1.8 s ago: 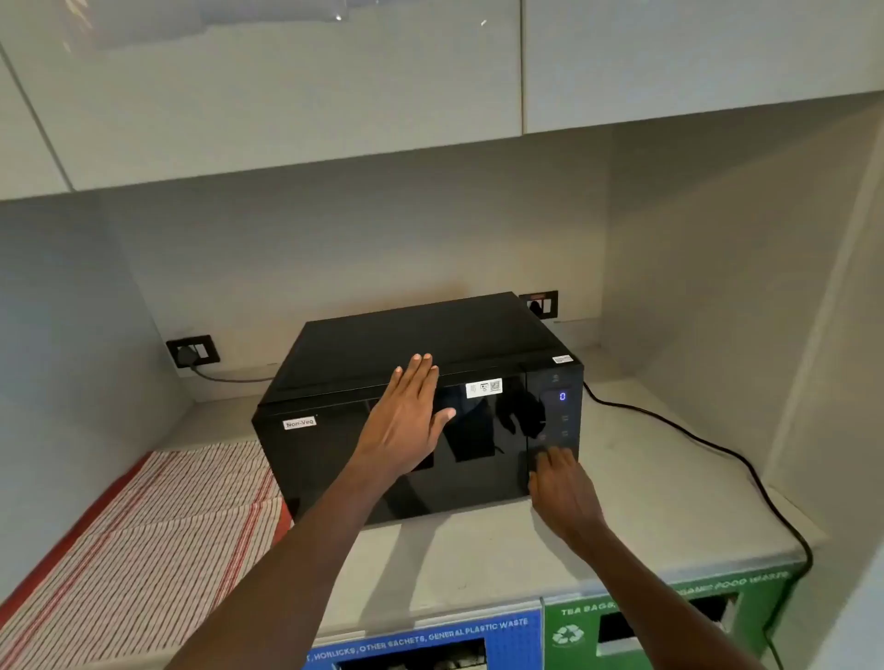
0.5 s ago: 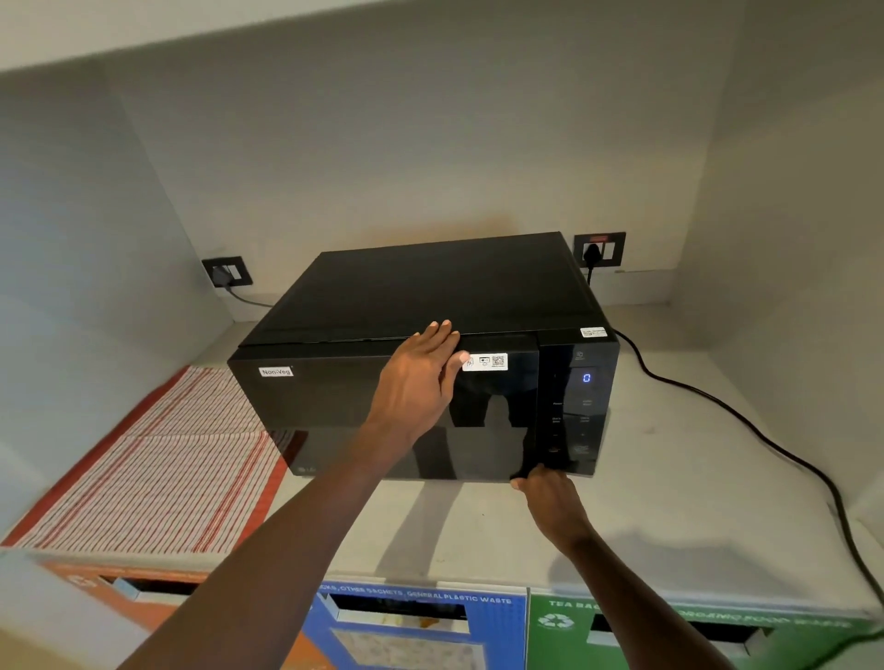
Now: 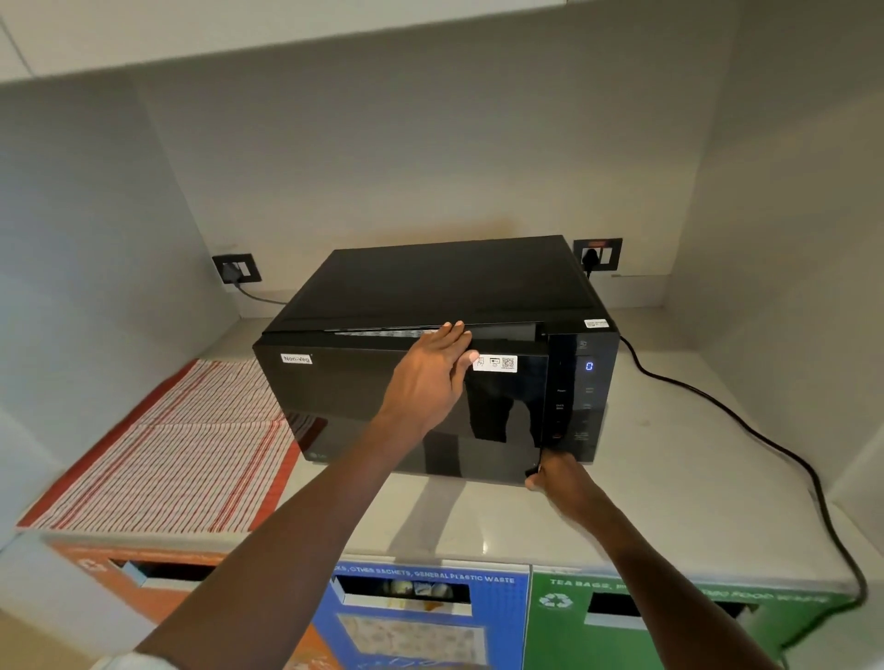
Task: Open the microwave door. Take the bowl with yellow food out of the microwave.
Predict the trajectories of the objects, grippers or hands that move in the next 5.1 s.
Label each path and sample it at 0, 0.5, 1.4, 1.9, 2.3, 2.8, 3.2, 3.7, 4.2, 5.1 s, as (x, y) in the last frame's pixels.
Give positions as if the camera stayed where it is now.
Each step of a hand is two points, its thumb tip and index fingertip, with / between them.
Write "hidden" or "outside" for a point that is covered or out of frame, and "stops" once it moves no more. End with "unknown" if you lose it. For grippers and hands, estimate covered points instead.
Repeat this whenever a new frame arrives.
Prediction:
black microwave door: (406, 409) (400, 431) (322, 514) (226, 552) (168, 561) (178, 553) (177, 546) stops
glass bowl with yellow food: hidden hidden (411, 380) (411, 380) (411, 380) (411, 380) (411, 380) (412, 377) (414, 378) (355, 425)
left hand: (469, 353)/(465, 331) (458, 377)/(459, 355) (323, 455)/(318, 416) (204, 500)/(216, 445) (139, 508)/(171, 455) (186, 502)/(198, 431) (333, 439)/(332, 440) (375, 397)/(380, 393) (386, 392)/(400, 388) (308, 431)/(326, 428)
right hand: (531, 482)/(535, 475) (546, 517)/(537, 513) (433, 605)/(416, 617) (264, 653)/(259, 601) (203, 662)/(212, 594) (250, 599)/(240, 555) (398, 448)/(397, 446) (441, 363)/(452, 370) (435, 366)/(436, 388) (382, 400)/(388, 443)

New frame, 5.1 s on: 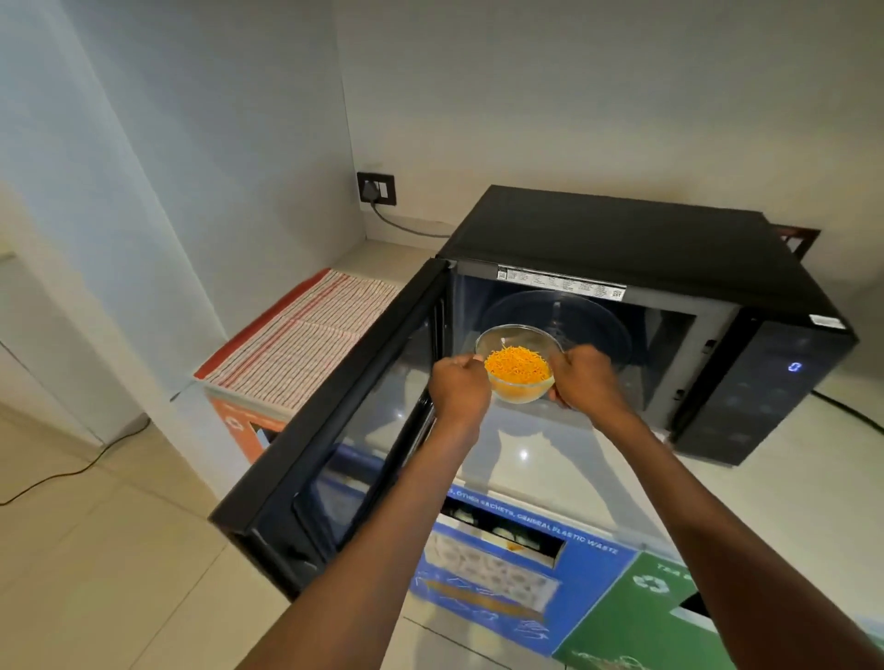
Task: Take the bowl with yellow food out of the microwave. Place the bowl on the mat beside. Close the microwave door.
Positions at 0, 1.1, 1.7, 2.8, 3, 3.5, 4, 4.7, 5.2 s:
black microwave door: (352, 431) (352, 431) (352, 431) (352, 431) (352, 431) (352, 431) (352, 431) (352, 431) (385, 421)
glass bowl with yellow food: (518, 366) (485, 331) (363, 273) (324, 322) (327, 336) (337, 352) (327, 347) stops
left hand: (477, 361)/(493, 362) (430, 314)/(426, 320) (304, 252)/(302, 258) (279, 299)/(278, 309) (286, 315)/(279, 332) (297, 333)/(290, 340) (278, 333)/(265, 341) (313, 301)/(315, 282) (350, 380)/(368, 346)
right hand: (553, 348)/(552, 392) (536, 312)/(537, 349) (390, 253)/(390, 278) (319, 320)/(330, 317) (324, 335)/(334, 330) (339, 350)/(352, 344) (314, 352)/(344, 338) (351, 263)/(348, 260) (381, 300)/(394, 300)

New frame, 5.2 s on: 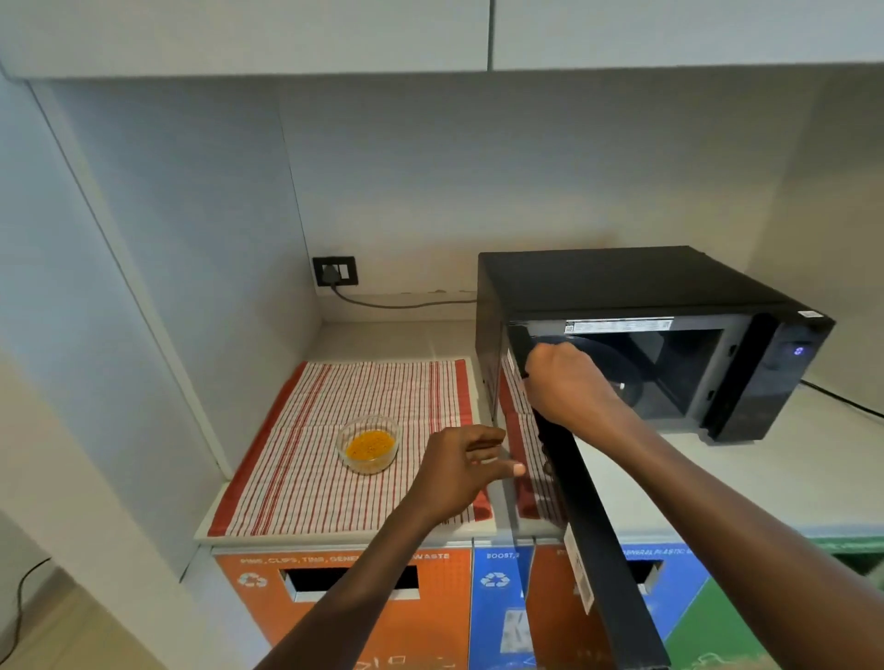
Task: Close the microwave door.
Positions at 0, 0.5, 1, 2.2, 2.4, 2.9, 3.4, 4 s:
black microwave door: (566, 497) (586, 492) (637, 484) (626, 404) (621, 395) (613, 389) stops
left hand: (521, 466)/(505, 427) (566, 477)/(532, 422) (645, 439)/(618, 369) (620, 361)/(599, 334) (612, 355)/(596, 325) (588, 355)/(589, 309) (588, 355)/(590, 309) (589, 360)/(597, 310)
right hand: (522, 376)/(529, 373) (549, 384)/(555, 388) (634, 395)/(632, 403) (775, 379)/(768, 339) (785, 371)/(785, 323) (772, 351)/(763, 311) (766, 348)/(758, 305) (765, 351)/(757, 306)

